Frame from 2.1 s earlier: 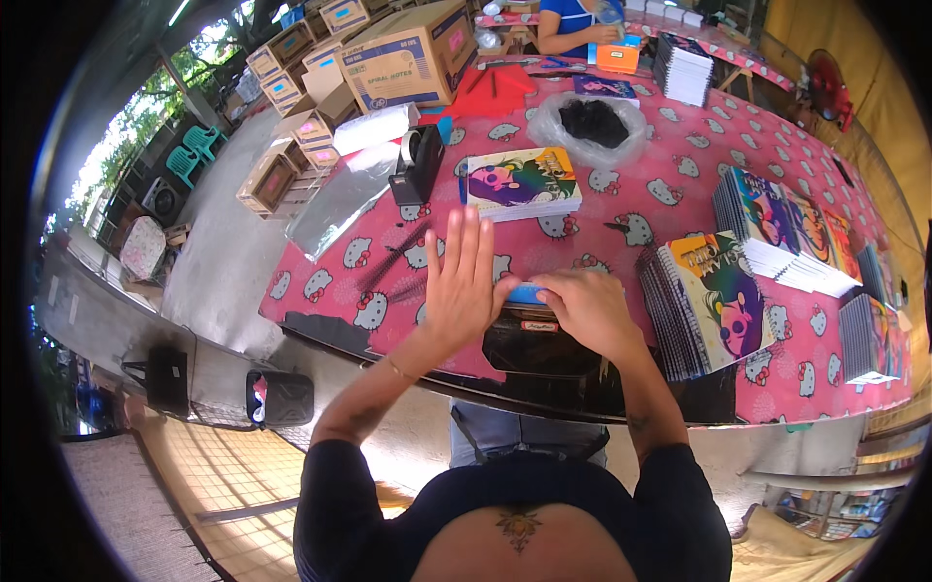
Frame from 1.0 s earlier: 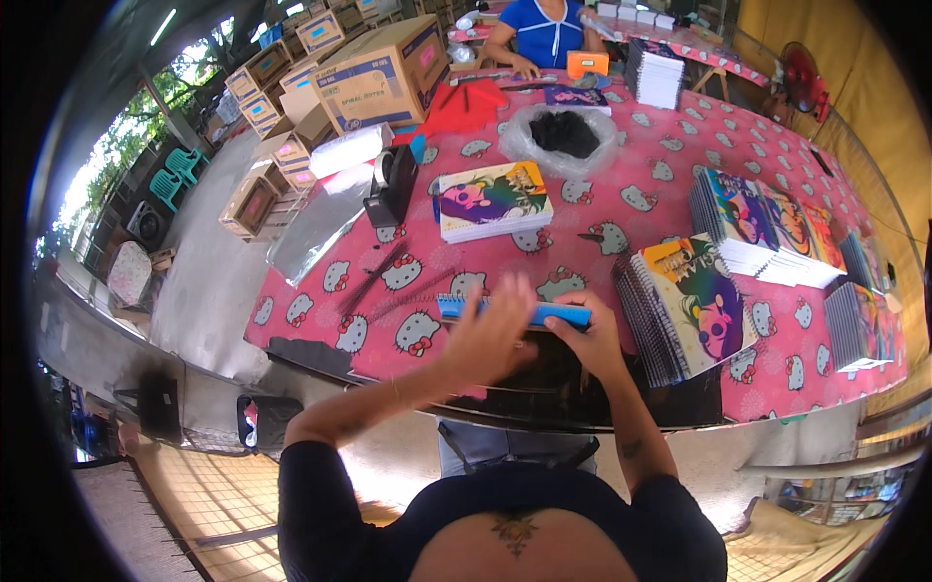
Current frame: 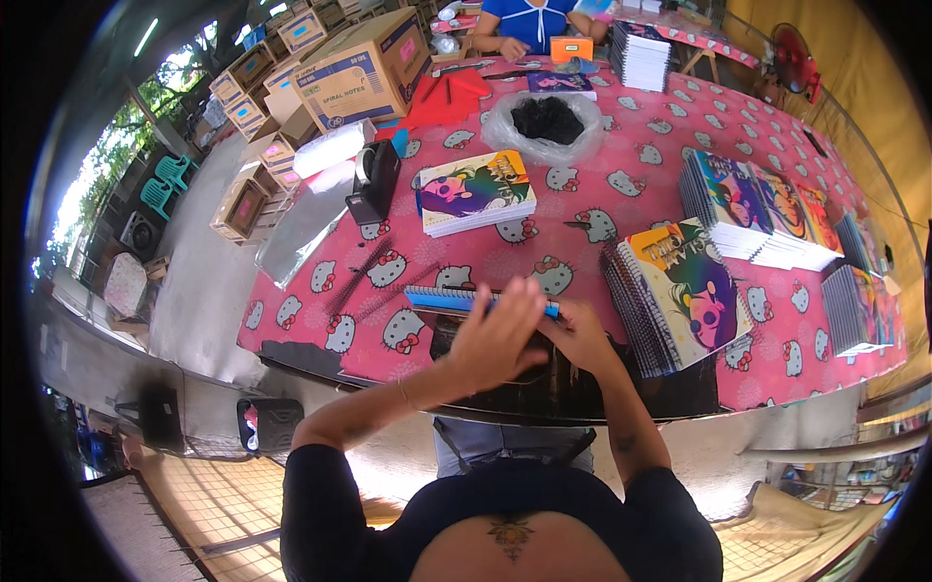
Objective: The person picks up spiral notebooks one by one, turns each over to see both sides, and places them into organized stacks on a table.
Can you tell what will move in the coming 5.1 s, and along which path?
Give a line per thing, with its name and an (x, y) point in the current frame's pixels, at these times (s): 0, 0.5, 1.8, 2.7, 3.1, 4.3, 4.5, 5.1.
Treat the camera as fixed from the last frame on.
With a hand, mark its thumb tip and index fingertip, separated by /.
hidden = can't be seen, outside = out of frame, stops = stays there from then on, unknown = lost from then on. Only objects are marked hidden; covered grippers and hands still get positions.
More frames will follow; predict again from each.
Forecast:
colorful illustrated notebook: (478, 303) (469, 308) (686, 284) stops
colorful illustrated notebook: (476, 188) (476, 188) (476, 188) (472, 183) (533, 279) (500, 302) stops
black spiral binding coil: (469, 292) (468, 299) (633, 303) hidden hidden hidden hidden hidden
black spiral binding coil: hidden hidden hidden hidden hidden (399, 266) (393, 332) (409, 313)
left hand: (543, 351)/(535, 289) (542, 318)/(540, 301) (648, 329)/(678, 324) (467, 206)/(467, 198) (519, 254)/(522, 243) (416, 277)/(416, 261) (431, 312)/(427, 295) (432, 301)/(427, 286)
right hand: (533, 322)/(528, 303) (563, 309)/(560, 304) (738, 334)/(746, 312) (574, 327)/(569, 312) (570, 308)/(579, 280) (464, 314)/(461, 288) (451, 298)/(452, 289) (451, 296)/(453, 289)

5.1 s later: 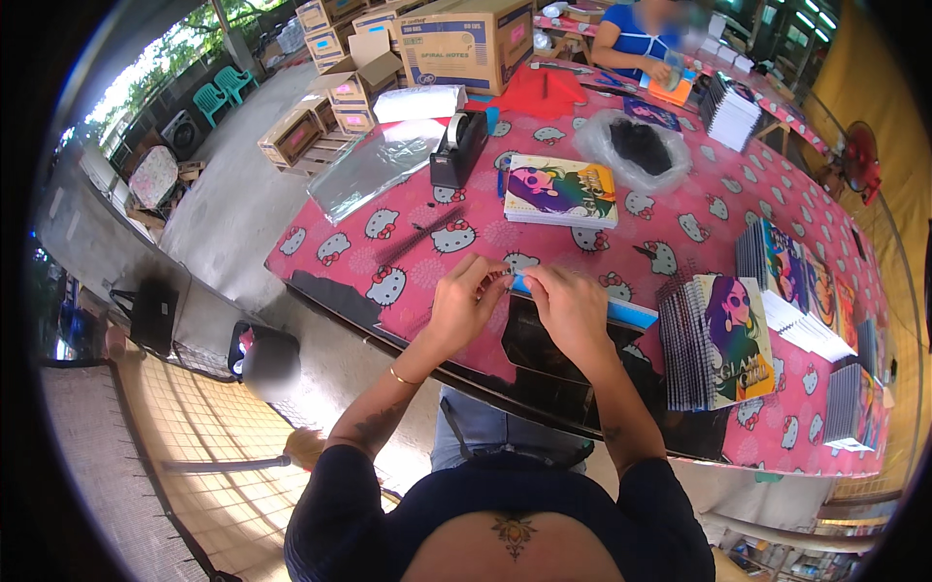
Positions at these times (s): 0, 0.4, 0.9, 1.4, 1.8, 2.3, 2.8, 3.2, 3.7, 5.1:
black spiral binding coil: (478, 287) (497, 278) (492, 271) (494, 282) (491, 285) (482, 282) (506, 286) (485, 270) (512, 280) (513, 276)
left hand: (504, 281)/(504, 265) (522, 293)/(526, 263) (515, 288)/(517, 264) (514, 293)/(513, 278) (506, 300)/(507, 276) (503, 296)/(500, 284) (529, 297)/(530, 279) (546, 349)/(516, 288) (550, 351)/(539, 286) (585, 322)/(580, 256)
right hand: (529, 282)/(533, 276) (541, 292)/(541, 281) (553, 294)/(552, 286) (549, 299)/(545, 289) (540, 300)/(540, 286) (519, 298)/(524, 284) (553, 296)/(554, 292) (552, 298)/(553, 293) (587, 319)/(582, 303) (594, 320)/(609, 296)

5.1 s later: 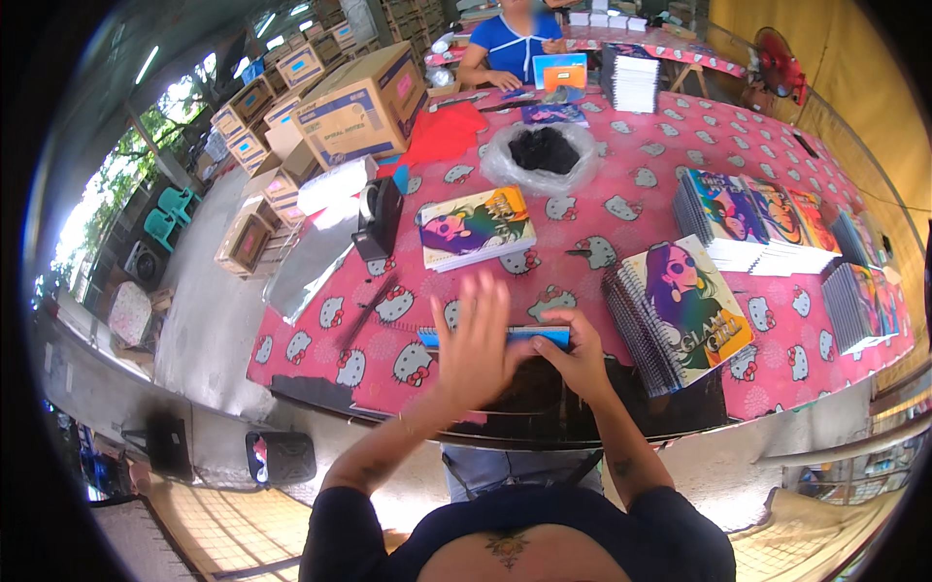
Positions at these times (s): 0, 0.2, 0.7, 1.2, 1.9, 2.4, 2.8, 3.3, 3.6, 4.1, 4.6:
colorful illustrated notebook: (502, 338) (488, 340) (478, 342) (475, 339) (475, 340) (664, 295) (792, 282) (699, 314) (693, 304) stops
colorful illustrated notebook: (476, 226) (476, 226) (476, 226) (476, 226) (476, 226) (476, 226) (476, 226) (476, 226) (476, 226) (513, 275) (507, 326)
black spiral binding coil: (444, 329) (453, 333) (465, 332) (472, 328) (472, 334) (637, 295) (842, 305) (654, 340) hidden hidden hidden
left hand: (530, 346)/(499, 288) (536, 370)/(509, 313) (547, 412)/(525, 360) (554, 394)/(534, 338) (518, 337)/(518, 332) (657, 213)/(653, 174) (770, 306)/(769, 263) (681, 286)/(677, 239) (563, 226)/(559, 207) (495, 261)/(505, 245) (498, 334)/(503, 306)
right hand: (536, 342)/(543, 314) (539, 345)/(540, 318) (535, 354)/(527, 339) (532, 350)/(528, 334) (539, 333)/(549, 325) (672, 352)/(685, 311) (726, 374)/(786, 304) (756, 362)/(796, 348) (667, 360)/(680, 334) (568, 318)/(583, 282) (535, 347)/(542, 310)

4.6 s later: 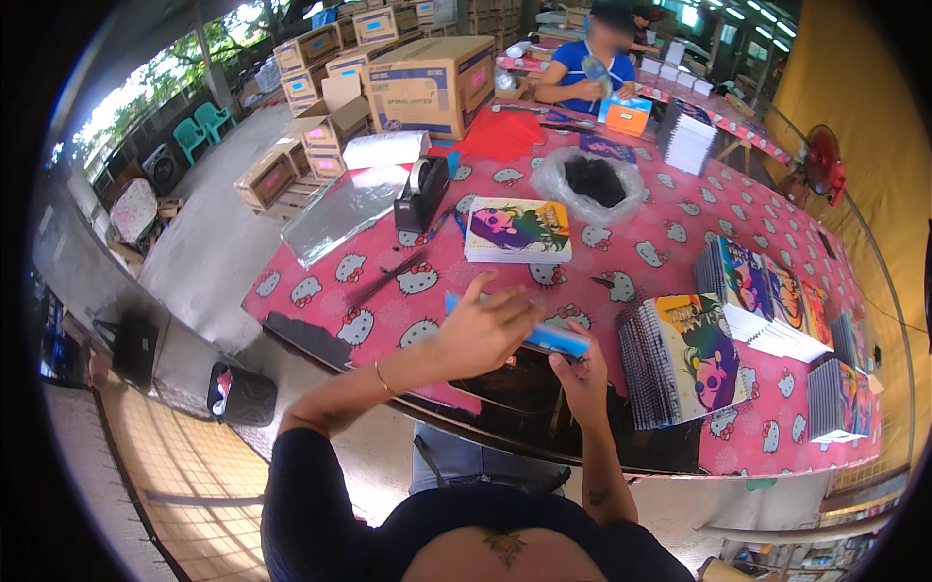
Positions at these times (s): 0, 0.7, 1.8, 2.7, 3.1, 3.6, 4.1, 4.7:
colorful illustrated notebook: (524, 329) (530, 334) (536, 334) (536, 333) (524, 331) (522, 332) (531, 335) (505, 334)
black spiral binding coil: hidden (381, 275) (441, 316) (441, 300) (433, 307) (445, 307) (471, 311) (477, 318)
left hand: (527, 331)/(540, 306) (413, 256)/(412, 244) (458, 310)/(459, 305) (496, 357)/(467, 305) (496, 354)/(482, 298) (508, 352)/(504, 295) (521, 371)/(530, 308) (528, 355)/(533, 289)
right hand: (552, 354)/(567, 323) (553, 351)/(580, 307) (484, 316)/(488, 310) (503, 320)/(499, 311) (536, 333)/(529, 319) (530, 333)/(524, 319) (563, 346)/(580, 311) (551, 348)/(553, 325)

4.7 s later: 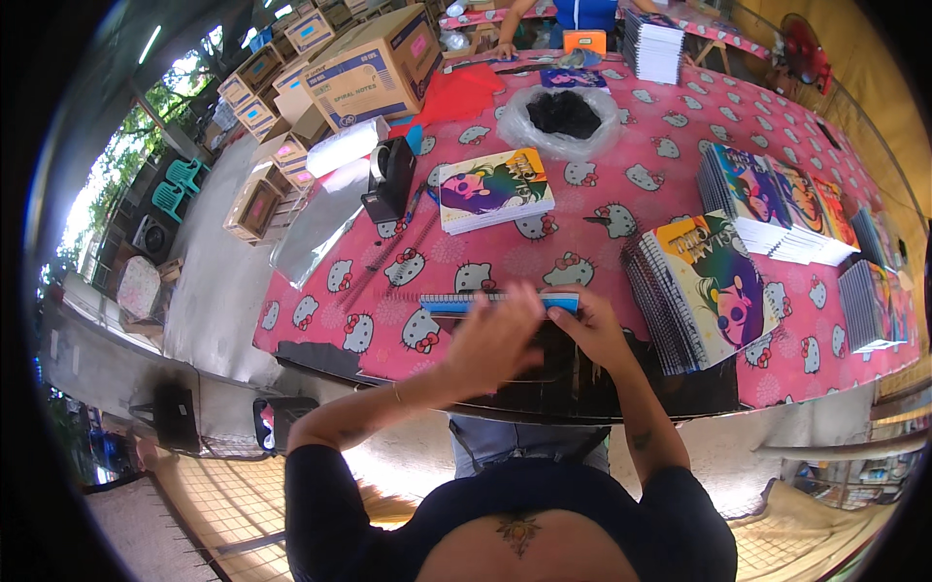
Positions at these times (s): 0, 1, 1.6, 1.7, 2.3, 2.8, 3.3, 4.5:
colorful illustrated notebook: (499, 304) (490, 304) (539, 283) (613, 245) (715, 282) stops
colorful illustrated notebook: (495, 186) (495, 186) (495, 186) (495, 186) (495, 186) (500, 180) (529, 279) (523, 297)
black spiral binding coil: (463, 297) (488, 297) (521, 252) (548, 263) (674, 314) hidden hidden hidden
left hand: (529, 321)/(512, 251) (546, 315)/(544, 282) (512, 272)/(533, 248) (571, 253)/(590, 233) (655, 299)/(682, 275) (490, 181)/(492, 167) (515, 289)/(527, 271) (437, 306)/(435, 292)
right hand: (550, 308)/(546, 283) (568, 308)/(561, 295) (639, 307)/(650, 286) (759, 314)/(779, 293) (780, 345)/(796, 321) (652, 327)/(680, 279) (558, 316)/(562, 298) (467, 303)/(460, 288)

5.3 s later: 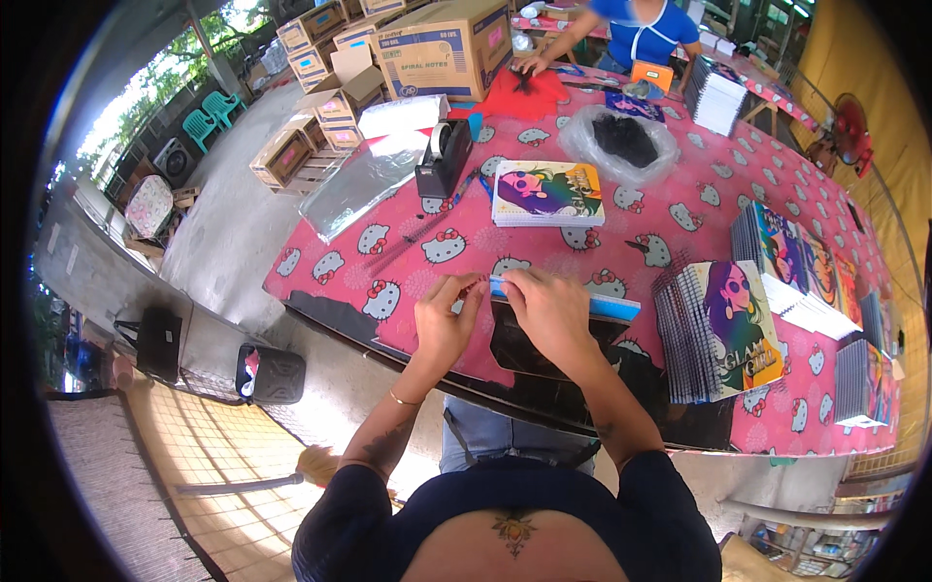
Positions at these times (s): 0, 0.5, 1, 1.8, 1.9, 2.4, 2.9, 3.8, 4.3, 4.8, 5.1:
colorful illustrated notebook: (565, 298) (579, 303) (597, 307) (602, 314) (603, 311) (568, 296) (553, 304) (553, 303) (552, 297) (560, 302) (561, 299)
black spiral binding coil: (463, 291) (467, 279) (451, 278) (475, 268) (475, 270) (502, 287) (502, 294) (474, 284) (495, 283) (507, 291) (515, 288)
left hand: (484, 290)/(479, 282) (502, 294)/(495, 267) (487, 289)/(480, 271) (528, 325)/(503, 266) (529, 350)/(509, 294) (538, 380)/(541, 326) (550, 377)/(554, 320) (567, 328)/(569, 257) (580, 331)/(583, 269) (583, 317)/(583, 303) (574, 319)/(577, 305)
right hand: (506, 287)/(513, 283) (537, 299)/(536, 293) (526, 301)/(526, 290) (562, 313)/(554, 290) (564, 313)/(558, 290) (562, 304)/(556, 288) (599, 316)/(609, 273) (585, 325)/(583, 308) (578, 327)/(571, 311) (599, 317)/(596, 309) (593, 312)/(603, 308)

